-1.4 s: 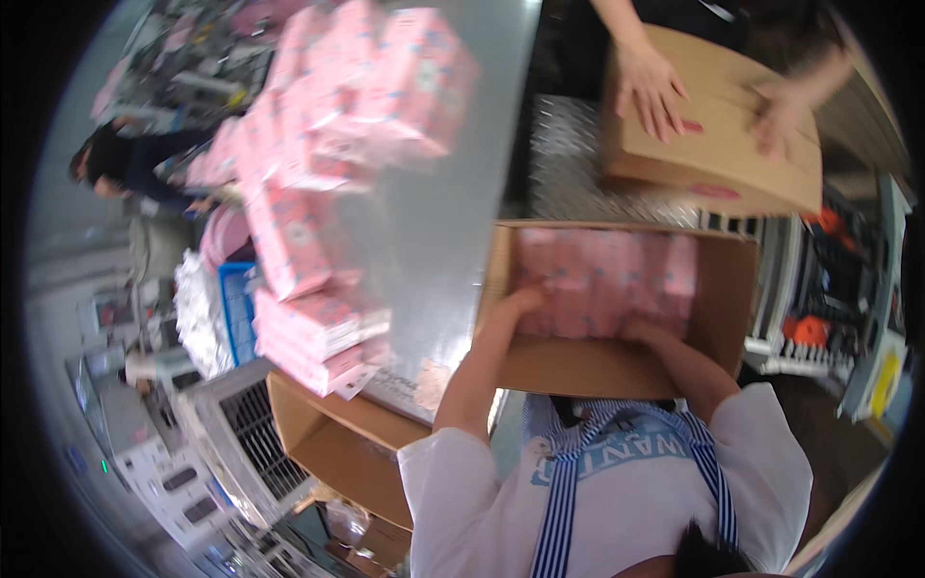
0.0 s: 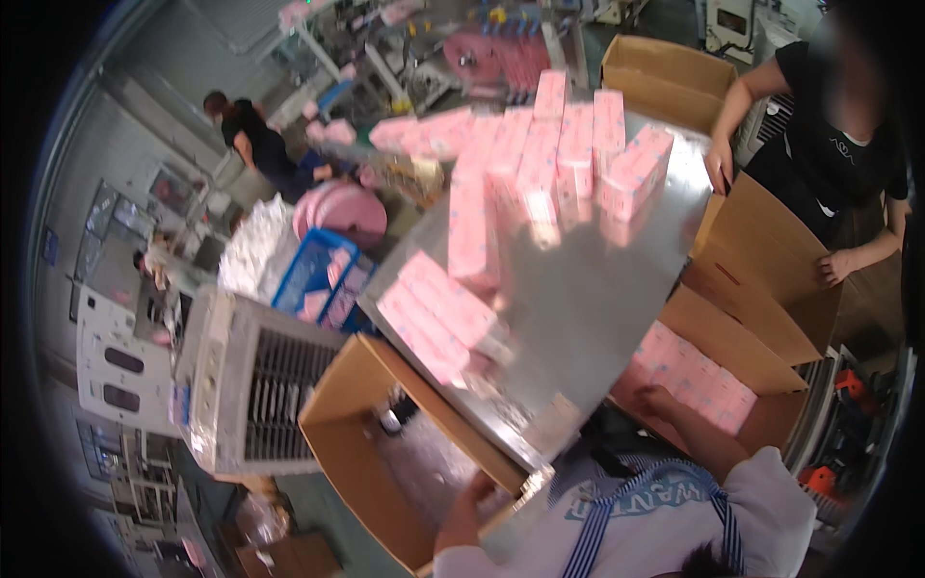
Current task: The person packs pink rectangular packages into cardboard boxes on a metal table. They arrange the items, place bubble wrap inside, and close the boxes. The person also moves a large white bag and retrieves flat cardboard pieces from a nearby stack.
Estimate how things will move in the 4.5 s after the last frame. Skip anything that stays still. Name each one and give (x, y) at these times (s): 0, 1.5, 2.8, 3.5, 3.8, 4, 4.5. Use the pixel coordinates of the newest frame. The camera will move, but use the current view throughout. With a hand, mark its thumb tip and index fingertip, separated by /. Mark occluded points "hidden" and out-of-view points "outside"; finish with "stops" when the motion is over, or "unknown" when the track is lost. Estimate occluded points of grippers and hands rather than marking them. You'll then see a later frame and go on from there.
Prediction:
row of three pink packages: (437, 315) (470, 297) (659, 361) (678, 385) (684, 376) stops
pink rectangular package: hidden hidden (529, 189) (529, 189) (529, 189) (529, 189) (547, 225)
pink rectangular package: hidden (542, 167) (542, 167) (542, 167) (563, 174) (584, 196) (594, 278)
left hand: (497, 466)/(493, 465) (530, 280)/(494, 258) (595, 331)/(609, 328) (651, 384)/(651, 362) (566, 226)/(545, 203) (587, 247)/(580, 244) (542, 278)/(508, 246)
right hand: (640, 397)/(636, 393) (661, 329)/(665, 307) (727, 357)/(713, 344) (695, 419)/(699, 410) (713, 370)/(723, 348) (669, 310)/(680, 287) (589, 284)/(614, 255)

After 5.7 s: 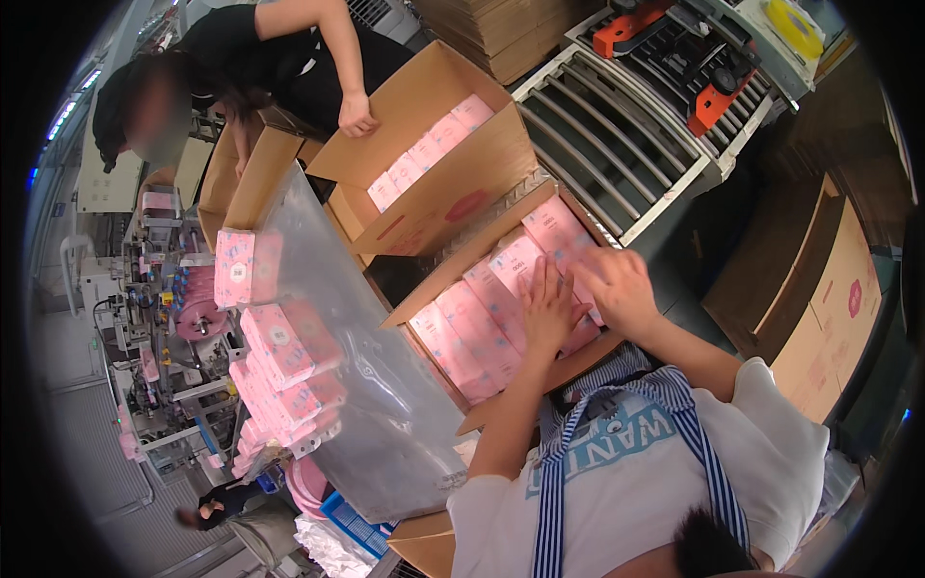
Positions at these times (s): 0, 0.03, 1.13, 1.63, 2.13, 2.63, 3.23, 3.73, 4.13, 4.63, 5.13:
brown cardboard box: (513, 301) (514, 300) (570, 224) (586, 236) (631, 85) (676, 46) (730, 46) (730, 46) hidden hidden hidden
brown cardboard box: (831, 311) (831, 311) (831, 311) (831, 311) (831, 311) (831, 311) (829, 313) (830, 319) (814, 324) (835, 266) (548, 251)
left hand: (583, 303)/(560, 265) (585, 303)/(563, 262) (542, 286)/(529, 281) (514, 302)/(505, 302) (559, 162)/(550, 168) (586, 95)/(578, 105) (639, 89)/(632, 98) (571, 258)/(566, 252) (569, 281)/(565, 274) (732, 257)/(756, 213) (480, 322)/(465, 301)
right hand: (597, 282)/(585, 251) (603, 276)/(593, 243) (630, 232)/(620, 205) (611, 201)/(611, 179) (630, 48)/(631, 41) (698, 101)/(697, 87) (802, 297)/(818, 300) (797, 317)/(807, 310) (774, 350)/(789, 337) (853, 345)/(856, 314) (611, 229)/(594, 193)

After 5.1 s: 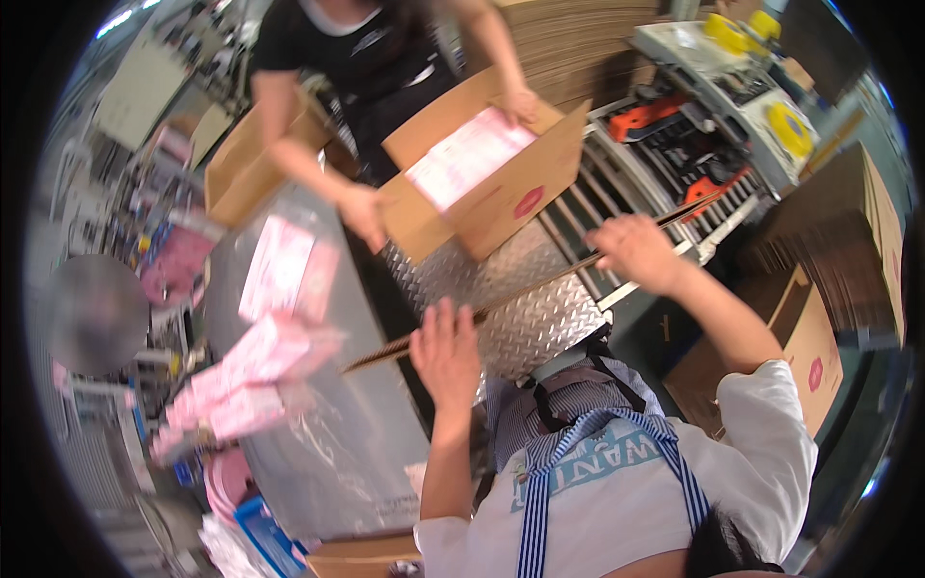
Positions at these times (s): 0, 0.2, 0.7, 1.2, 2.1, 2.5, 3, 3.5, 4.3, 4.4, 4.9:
brown cardboard box: (542, 282) (502, 312) (484, 271) (554, 297) (522, 292) (550, 292) (513, 272) (471, 300) (518, 311) (550, 305) (501, 327)
left hand: (467, 338)/(460, 313) (479, 359)/(482, 341) (452, 307)/(445, 287) (539, 370)/(510, 371) (339, 277)/(334, 271) (500, 315)/(466, 295) (389, 317)/(394, 320) (347, 338)/(311, 311) (417, 364)/(396, 340) (432, 358)/(419, 337) (370, 383)/(353, 368)
right hand: (599, 271)/(588, 240) (576, 248)/(578, 212) (551, 226)/(551, 203) (680, 229)/(690, 215) (569, 326)/(582, 302) (559, 267)/(552, 240) (641, 239)/(633, 255) (568, 241)/(566, 190) (643, 256)/(636, 241) (674, 255)/(667, 243) (587, 267)/(583, 232)

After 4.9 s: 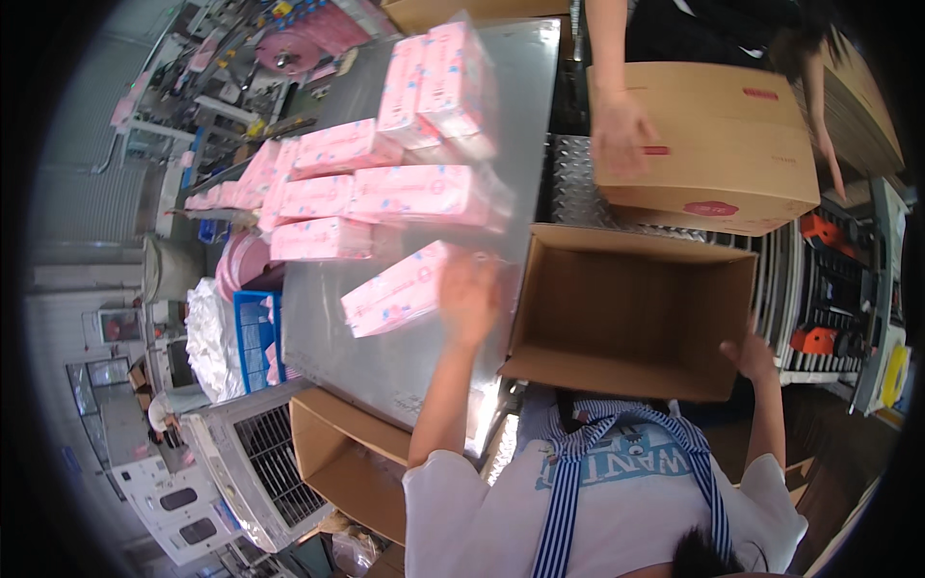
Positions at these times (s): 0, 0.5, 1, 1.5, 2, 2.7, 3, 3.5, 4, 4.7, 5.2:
row of five pink packages: hidden (370, 365) (326, 215) (380, 317) (385, 356) (406, 327) (458, 358) (643, 294) (641, 295) (638, 298) (623, 309)
left hand: (493, 288)/(487, 263) (393, 385)/(399, 351) (290, 248)/(275, 244) (354, 282)/(344, 266) (389, 404)/(340, 406) (362, 413)/(383, 397) (345, 387)/(378, 382) (566, 274)/(563, 273) (634, 312)/(633, 304) (622, 315)/(607, 295) (595, 344)/(584, 323)
right hand: (736, 337)/(756, 308) (463, 247)/(438, 193) (344, 149)/(355, 135) (388, 220)/(379, 200) (458, 363)/(417, 327) (451, 252)/(459, 244) (561, 266)/(562, 275) (709, 283)/(712, 268) (704, 294)/(718, 276) (671, 321)/(694, 282) (642, 333)/(663, 302)

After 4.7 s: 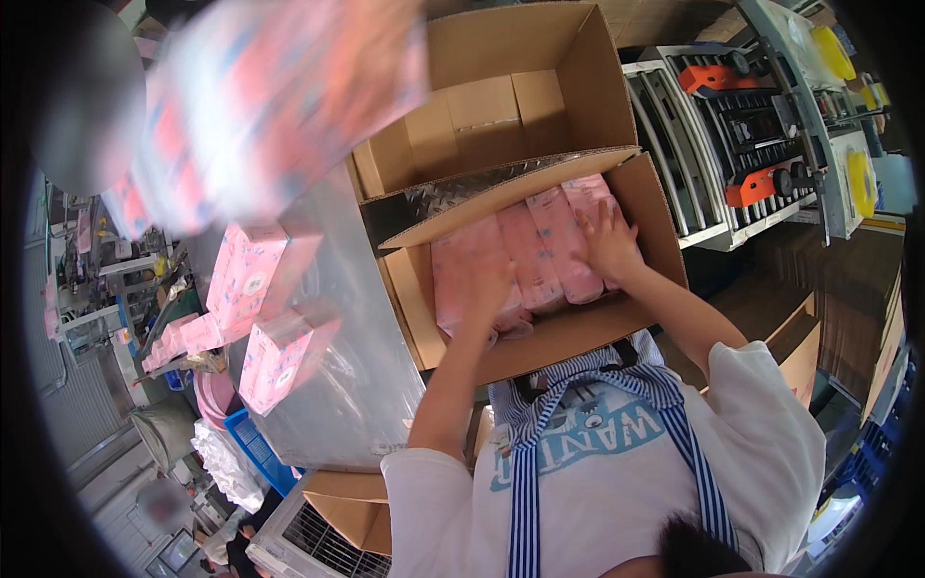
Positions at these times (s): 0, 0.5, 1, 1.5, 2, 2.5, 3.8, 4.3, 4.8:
row of five pink packages: (528, 257) (524, 270) (508, 268) stops
row of five pink packages: hidden hidden hidden hidden hidden (289, 406) (277, 424) (288, 424) (304, 430)
small clear plastic wrap piece: hidden hidden hidden (407, 453) (418, 489) (443, 349) hidden hidden hidden
left hand: (521, 280)/(500, 266) (515, 314)/(497, 299) (413, 497)/(404, 500) (412, 442)/(399, 450) (412, 492)/(414, 487) (431, 366)/(428, 351) (321, 415)/(291, 428) (288, 406)/(276, 408) (318, 437)/(297, 441)
right hand: (577, 259)/(583, 208) (557, 280)/(565, 239) (512, 316)/(505, 307) (538, 260)/(539, 257) (519, 281)/(521, 287) (458, 361)/(441, 315) (290, 343)/(255, 318) (266, 317)/(234, 299) (217, 314)/(187, 305)

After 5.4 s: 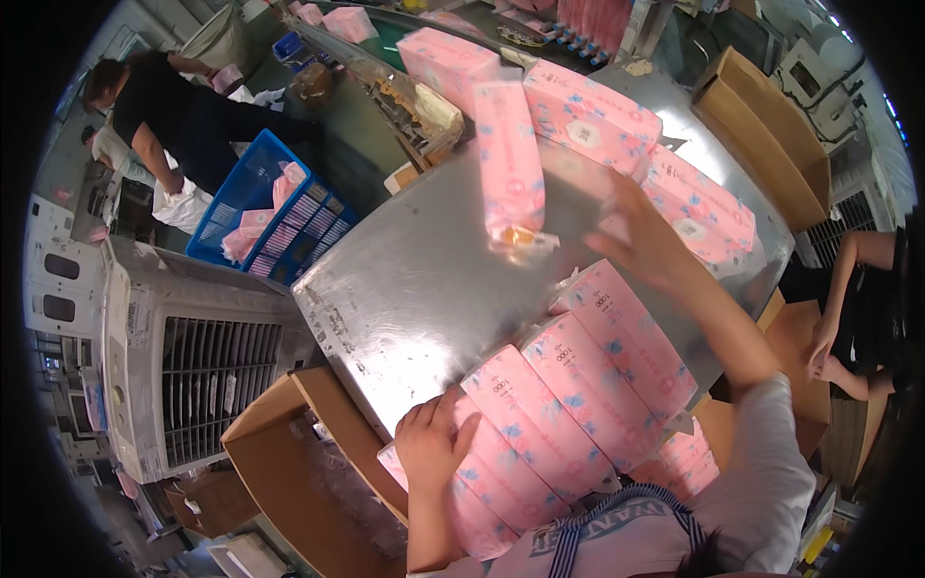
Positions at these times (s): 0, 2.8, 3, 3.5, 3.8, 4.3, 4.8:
brown cardboard box: (694, 455) (694, 455) (694, 455) (694, 455) (696, 500) (687, 504) (688, 495)
row of five pink packages: (542, 412) (726, 530) (761, 552) (750, 546) (782, 566) stops
left hand: (479, 415)/(455, 390) (672, 424)/(666, 426) (693, 448)/(703, 428) (624, 484)/(627, 471) (631, 470)/(633, 456) (684, 494)/(690, 478) (673, 497)/(686, 454)
right hand: (596, 251)/(607, 178) (709, 549)/(702, 538) (709, 544)/(728, 533) (655, 547)/(661, 540) (706, 553)/(715, 550) (680, 571)/(700, 551) (737, 521)/(753, 515)

